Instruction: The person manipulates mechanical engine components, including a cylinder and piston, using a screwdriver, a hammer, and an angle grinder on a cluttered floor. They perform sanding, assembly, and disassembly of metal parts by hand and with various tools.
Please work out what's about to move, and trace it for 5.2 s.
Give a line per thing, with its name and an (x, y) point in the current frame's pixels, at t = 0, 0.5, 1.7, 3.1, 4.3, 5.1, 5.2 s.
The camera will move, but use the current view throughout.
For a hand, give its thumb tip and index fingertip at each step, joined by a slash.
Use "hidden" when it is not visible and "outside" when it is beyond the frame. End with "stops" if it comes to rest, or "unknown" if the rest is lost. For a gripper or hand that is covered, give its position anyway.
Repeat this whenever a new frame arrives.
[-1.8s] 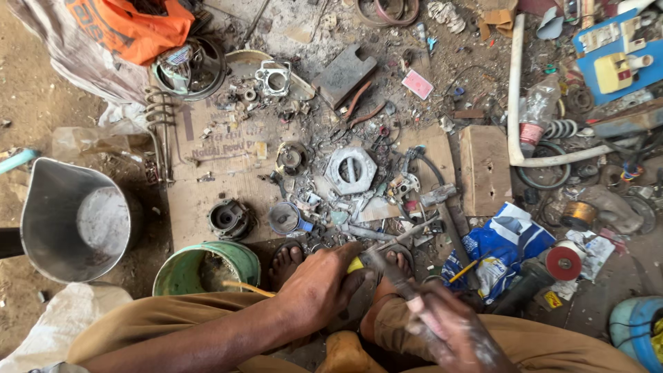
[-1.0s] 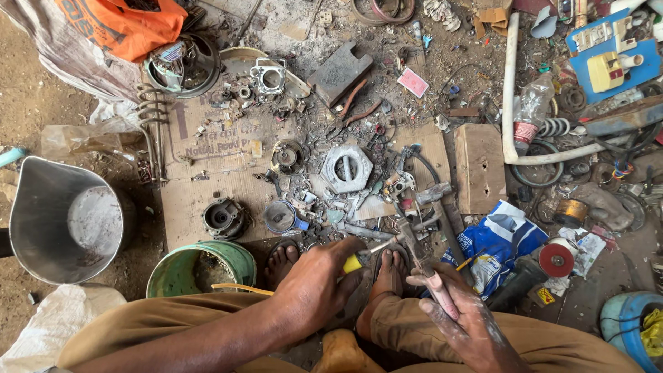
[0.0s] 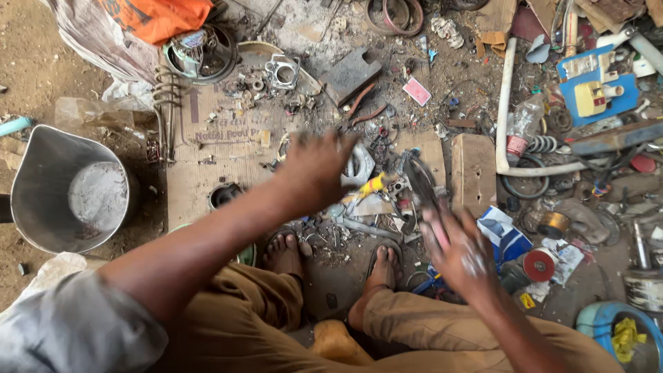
pink-handled pliers: (428, 205) (370, 183) (369, 161) (361, 180) (389, 156) (438, 203) (439, 205)
yellow soldering iron handle: (373, 185) hidden hidden hidden (308, 153) (341, 182) (344, 181)
left hand: (358, 188)/(356, 135) (280, 129)/(270, 81) (232, 85)/(210, 33) (226, 91)/(217, 47) (320, 160)/(299, 125) (366, 195)/(358, 167) (367, 196)/(357, 171)
right hand: (422, 228)/(429, 209) (375, 203)/(371, 188) (364, 185)/(356, 172) (369, 196)/(359, 172) (396, 194)/(387, 173) (424, 238)/(411, 207) (425, 238)/(413, 206)

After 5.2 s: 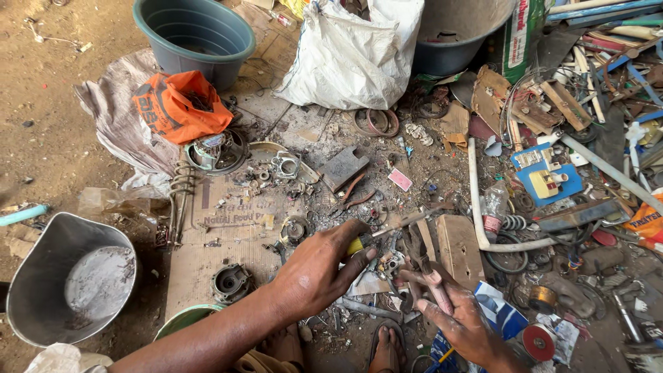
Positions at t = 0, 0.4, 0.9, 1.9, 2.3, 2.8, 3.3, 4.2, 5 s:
pink-handled pliers: (429, 274) (429, 276) (431, 274) (432, 278) (437, 280) (540, 227) (431, 271) (363, 296) (383, 308)
yellow soldering iron handle: (354, 246) (352, 249) (354, 250) (340, 263) (336, 258) (282, 231) (330, 235) (332, 233) (342, 246)
metal soldering iron shaft: (383, 231) (384, 236) (386, 237) (379, 246) (377, 259) (370, 236) (363, 212) (362, 211) (376, 229)
thin metal soldering tip: (423, 214) (426, 222) (428, 221) (418, 235) (411, 251) (537, 170) (396, 230) (385, 239) (421, 267)
left hand: (372, 255)/(363, 239) (367, 259)/(360, 241) (371, 262)/(355, 248) (358, 253)/(337, 273) (350, 264)/(334, 281) (297, 231)/(292, 225) (355, 241)/(350, 239) (359, 249)/(361, 242) (368, 270)/(369, 259)
right hand: (420, 303)/(408, 276) (423, 298)/(419, 280) (420, 293)/(419, 283) (432, 299)/(428, 281) (441, 294)/(432, 272) (498, 259)/(493, 254) (428, 300)/(431, 295) (374, 315)/(368, 296) (421, 276)/(422, 264)

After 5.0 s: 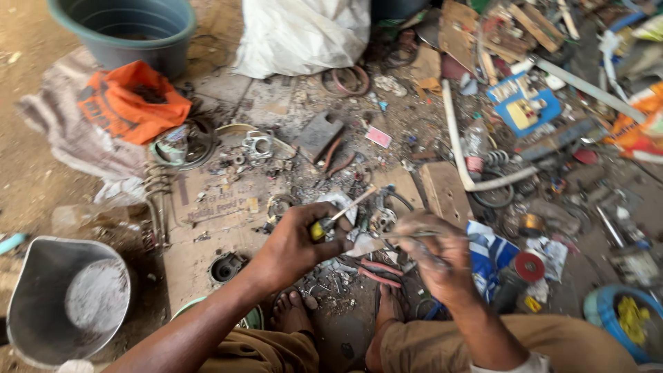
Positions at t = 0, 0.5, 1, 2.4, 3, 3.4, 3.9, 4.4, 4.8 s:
yellow soldering iron handle: (319, 229) hidden hidden (344, 337) (349, 338) (351, 334) (349, 330) (355, 335) (349, 330)
metal soldering iron shaft: (352, 205) hidden hidden (375, 316) (378, 322) (386, 322) (390, 316) (395, 314) (390, 321)
yellow wire: hidden hidden hidden (292, 311) (301, 308) (308, 315) (299, 312) hidden hidden
thin metal soldering tip: (406, 236) outside outside hidden hidden hidden hidden hidden hidden
left hand: (350, 250)/(350, 238) (361, 250)/(361, 233) (362, 265)/(360, 251) (352, 349)/(344, 277) (359, 354)/(349, 278) (362, 347)/(352, 315) (363, 338)/(362, 313) (369, 347)/(369, 329) (361, 346)/(357, 326)
right hand: (407, 246)/(406, 233) outside outside (439, 266)/(425, 248) (399, 324)/(391, 311) (407, 323)/(401, 310) (410, 316)/(404, 306) (417, 313)/(411, 305) (415, 320)/(407, 314)

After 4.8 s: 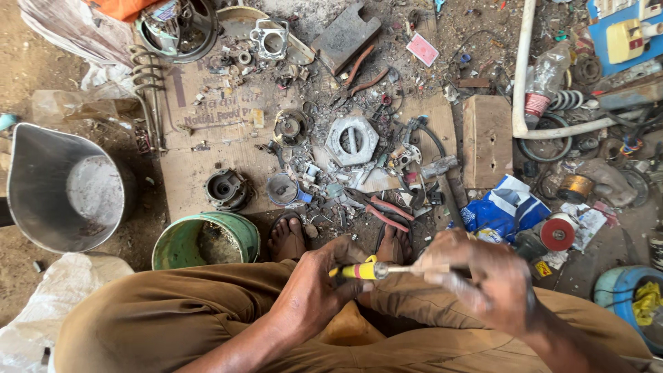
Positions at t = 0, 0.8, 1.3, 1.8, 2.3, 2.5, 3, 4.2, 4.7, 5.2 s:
yellow soldering iron handle: (357, 270) (353, 246) (332, 189) (340, 162) (344, 162) (344, 160) stops
metal soldering iron shaft: (406, 269) (404, 223) (363, 164) (361, 154) hidden hidden hidden hidden hidden hidden
steel-headed hammer: (445, 186) (445, 186) (445, 186) (457, 181) (389, 169) (383, 169) (381, 158) (370, 167) (368, 162) (383, 161)
left hand: (369, 288)/(367, 267) (358, 263)/(354, 240) (338, 197)/(328, 186) (342, 166)/(336, 161) (342, 168)/(338, 161) (341, 166)/(340, 157) (342, 165)/(340, 158) (339, 159)/(338, 153) (336, 164)/(335, 157) (334, 164)/(334, 160)
right hand: (436, 275)/(428, 266) (478, 214)/(472, 197) (445, 190)/(464, 179) (452, 198)/(456, 205) (394, 197)/(403, 185) (393, 190)/(402, 188) (397, 189)/(407, 179) (388, 187)/(399, 179) (390, 179)/(396, 167) (393, 191)/(403, 178)

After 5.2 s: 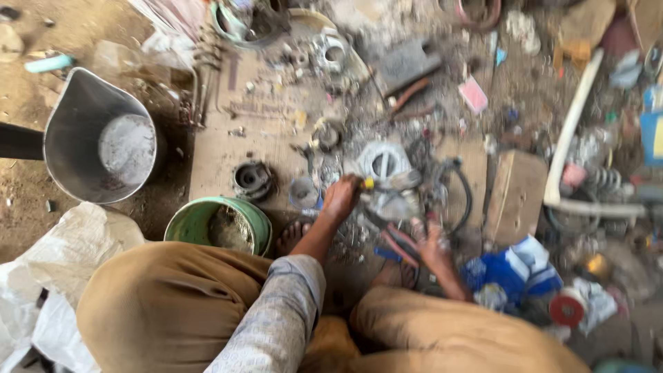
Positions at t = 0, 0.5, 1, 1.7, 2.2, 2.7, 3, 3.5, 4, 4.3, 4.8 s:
yellow soldering iron handle: (367, 183) (398, 183) (459, 240) (392, 307) (395, 313) (382, 303) (359, 249) (391, 256) (366, 260) (379, 300) (371, 292)
metal soldering iron shaft: hidden hidden hidden (423, 319) (430, 329) (437, 339) (544, 302) (432, 322) (467, 302) (459, 304) (453, 316)
yellow wire: hidden hidden hidden hidden hidden hidden hidden (415, 301) (442, 317) (435, 294) (413, 289)
steel-headed hammer: (409, 197) (471, 259) (471, 256) stops
left hand: (360, 189)/(360, 184) (399, 191)/(400, 178) (469, 281)/(480, 254) (410, 338)/(407, 302) (412, 343)/(418, 324) (350, 316)/(369, 291) (357, 269)/(371, 259) (387, 257)/(414, 261) (375, 280)/(378, 260) (426, 325)/(421, 310) (406, 299)/(400, 301)
right hand: (411, 228)/(423, 218) (476, 263)/(486, 257) (493, 269)/(488, 234) (456, 332)/(423, 297) (435, 339)/(438, 316) (466, 342)/(461, 320) (526, 318)/(538, 293) (409, 324)/(417, 304) (439, 312)/(431, 314) (432, 317)/(423, 311) (431, 325)/(425, 304)

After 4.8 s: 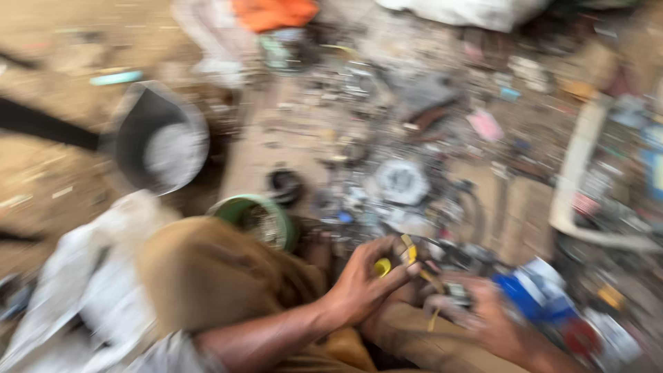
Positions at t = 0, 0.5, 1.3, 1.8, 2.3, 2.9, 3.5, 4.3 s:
yellow soldering iron handle: (381, 267) (321, 205) (220, 99) (322, 110) stops
metal soldering iron shaft: (457, 293) (499, 244) (469, 254) (445, 261) (446, 253) (439, 268) (413, 241) (381, 190)
yellow wire: (420, 265) hidden hidden (226, 175) stops
left hand: (414, 261)/(408, 265) (171, 156)/(157, 152) (209, 110)/(217, 82) (440, 281)/(444, 239) (418, 258)/(421, 243) (416, 273)/(419, 258) (420, 245)/(422, 243) (375, 193)/(372, 191)
right hand: (436, 301)/(431, 284) (470, 243)/(465, 235) (474, 248)/(472, 215) (458, 279)/(461, 246) (482, 272)/(479, 255) (471, 284)/(468, 273) (487, 234)/(482, 215) (471, 266)/(479, 270)

